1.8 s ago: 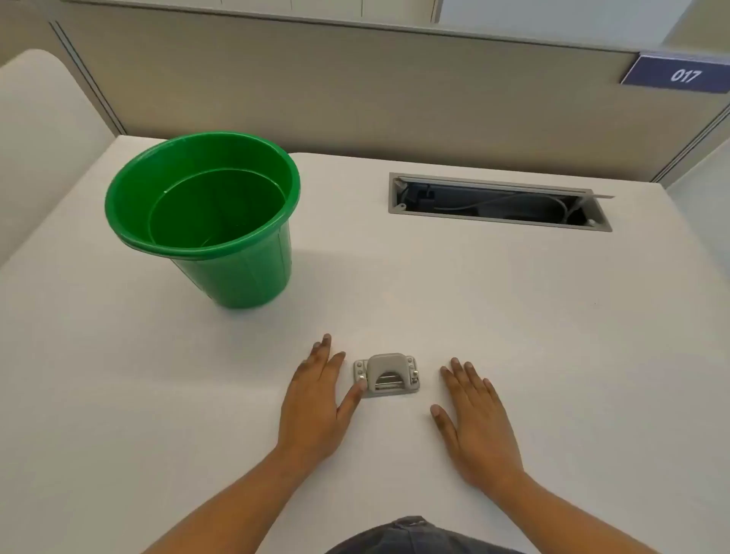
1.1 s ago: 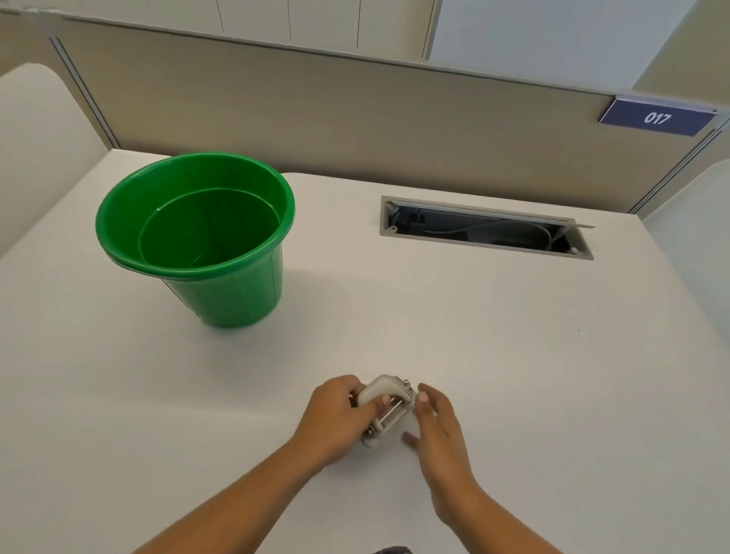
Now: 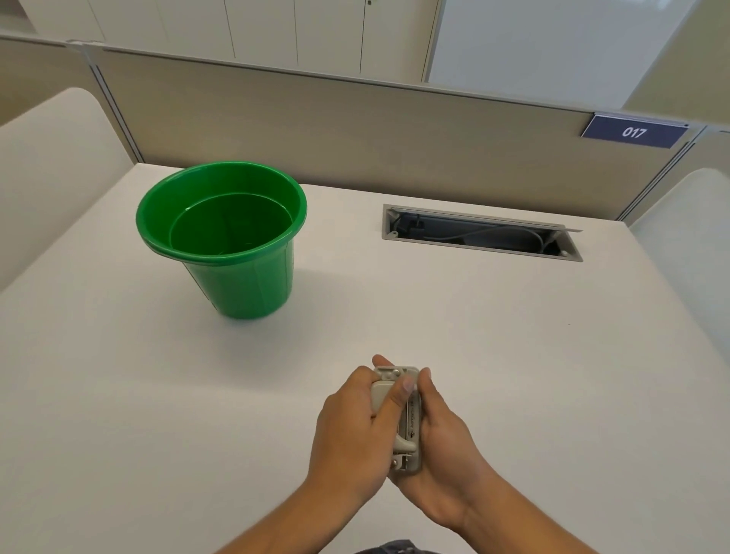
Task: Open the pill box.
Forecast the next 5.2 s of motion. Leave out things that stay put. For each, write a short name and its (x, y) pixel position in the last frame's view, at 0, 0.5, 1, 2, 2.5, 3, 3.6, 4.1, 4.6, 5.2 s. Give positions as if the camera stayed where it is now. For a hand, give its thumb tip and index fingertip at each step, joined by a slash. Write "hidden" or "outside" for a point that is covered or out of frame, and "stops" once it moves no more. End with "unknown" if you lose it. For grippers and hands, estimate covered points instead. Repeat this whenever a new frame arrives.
grey hole punch (pill box body): (398, 420) (394, 425) (396, 424) (378, 384) (379, 384) (382, 380) (383, 377) (382, 378) (389, 383) (389, 388)
left hand: (412, 375)/(396, 400) (406, 377)/(396, 400) (405, 373)/(396, 397) (378, 333)/(371, 361) (382, 333)/(374, 361) (382, 330)/(376, 354) (381, 326)/(376, 350) (387, 327)/(379, 352) (395, 332)/(386, 354) (379, 331)/(383, 366)
right hand: (422, 371)/(378, 364) (414, 369)/(366, 364) (414, 370)/(368, 363) (387, 394)/(351, 371) (389, 439)/(348, 386) (366, 434)/(346, 382) (365, 424)/(356, 377) (374, 405)/(345, 359) (401, 347)/(358, 350) (406, 349)/(362, 354)

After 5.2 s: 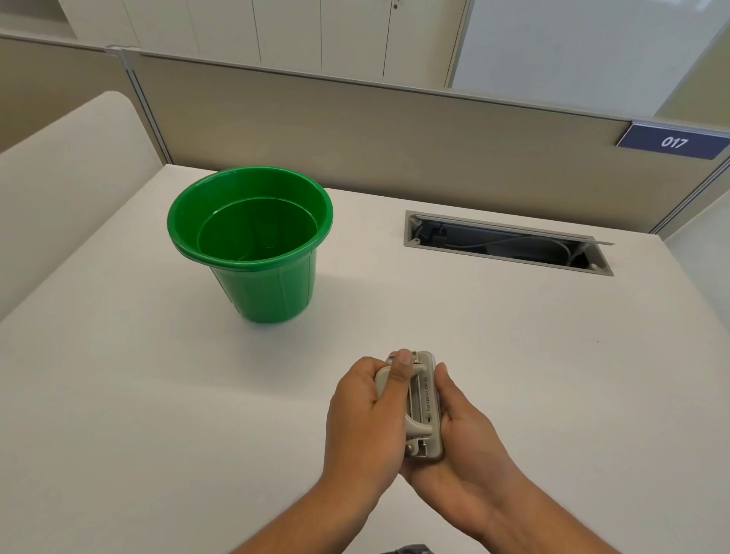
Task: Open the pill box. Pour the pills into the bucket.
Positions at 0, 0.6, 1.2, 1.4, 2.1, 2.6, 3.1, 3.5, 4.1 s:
grey hole punch (pill box body): (415, 406) (414, 402) (380, 381) (374, 376) (324, 365) (313, 362) (302, 360) (306, 361) (311, 358)
clear plastic tray: hidden (437, 408) (428, 392) (426, 388) (381, 295) (309, 183) (250, 207) (274, 201) (265, 208)
small white pill-like bits: hidden (440, 406) (425, 390) (424, 388) (386, 299) (311, 184) (260, 264) stops
left hand: (408, 347)/(409, 383) (374, 339)/(411, 364) (354, 331)/(390, 349) (348, 334)/(387, 344) (309, 336)/(336, 345) unknown
right hand: (434, 365)/(388, 368) (443, 367)/(395, 367) (447, 352)/(399, 348) (443, 349)/(396, 350) (392, 266)/(354, 267) (313, 156)/(284, 164) (238, 201)/(246, 191) (247, 175)/(251, 187) (246, 218)/(249, 182)

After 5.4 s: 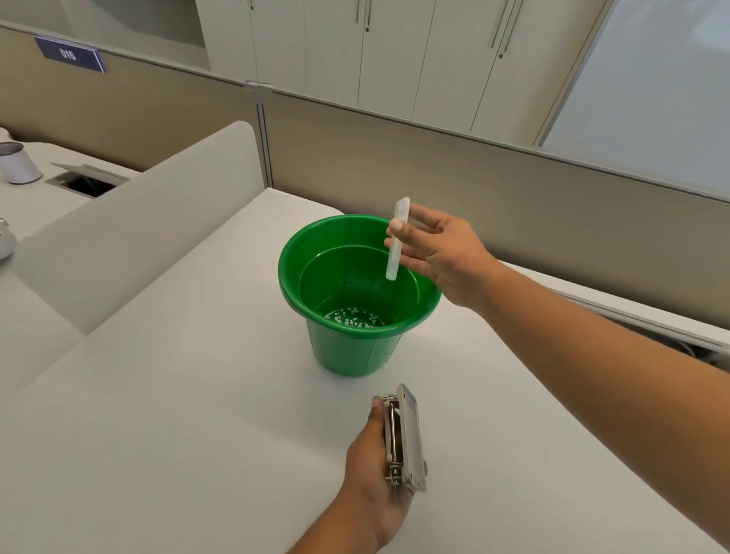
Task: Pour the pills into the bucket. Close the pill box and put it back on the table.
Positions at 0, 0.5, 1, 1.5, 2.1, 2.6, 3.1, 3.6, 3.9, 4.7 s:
grey hole punch (pill box body): (405, 439) (432, 448) (516, 517) outside outside outside outside (532, 539) (520, 531) outside
clear plastic tray: (397, 239) (533, 331) (545, 528) hidden hidden hidden hidden hidden hidden hidden
left hand: (383, 397)/(413, 409) (412, 398)/(439, 416) (498, 450)/(528, 476) (561, 496)/(536, 531) (578, 524)/(542, 549) (537, 523)/(541, 536) (545, 543)/outside (479, 490)/(494, 504) (469, 494)/(482, 510) (524, 533)/(495, 483)
right hand: (391, 230)/(398, 215) (580, 302)/(501, 303) (568, 497)/(520, 476) (578, 537)/(524, 514) (568, 540)/(516, 515) (563, 549)/(525, 544) outside outside/(549, 521) outside/(551, 509) outside

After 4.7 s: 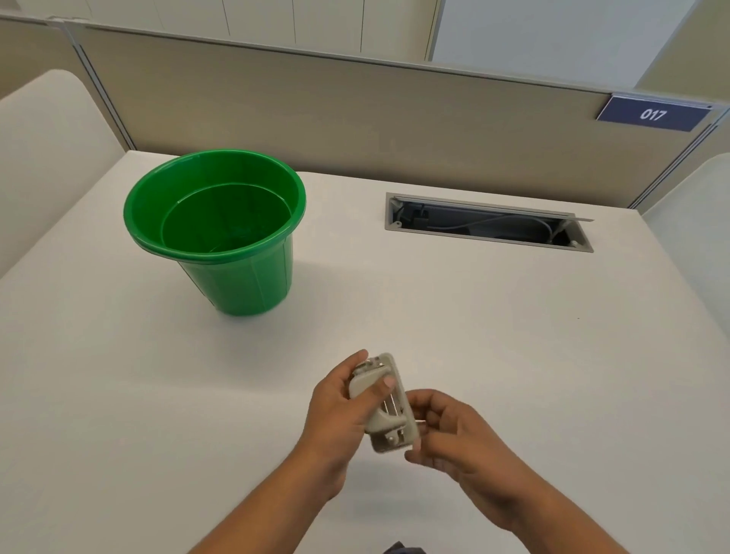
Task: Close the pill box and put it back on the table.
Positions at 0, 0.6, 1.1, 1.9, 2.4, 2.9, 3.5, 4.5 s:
grey hole punch (pill box body): (383, 402) (393, 434) (403, 393) (403, 397) (397, 395) (393, 371) (391, 365) (391, 364)
left hand: (393, 379)/(375, 354) (419, 432)/(415, 394) (389, 377)/(390, 380) (367, 378)/(377, 384) (363, 372)/(377, 380) (381, 379)/(366, 364) (369, 371)/(370, 355) (367, 368)/(365, 360)
right hand: (410, 445)/(392, 412) (414, 404)/(406, 409) (439, 391)/(428, 389) (428, 390)/(418, 393) (416, 385)/(410, 385) (407, 360)/(419, 353) (406, 368)/(410, 356) (417, 368)/(415, 359)

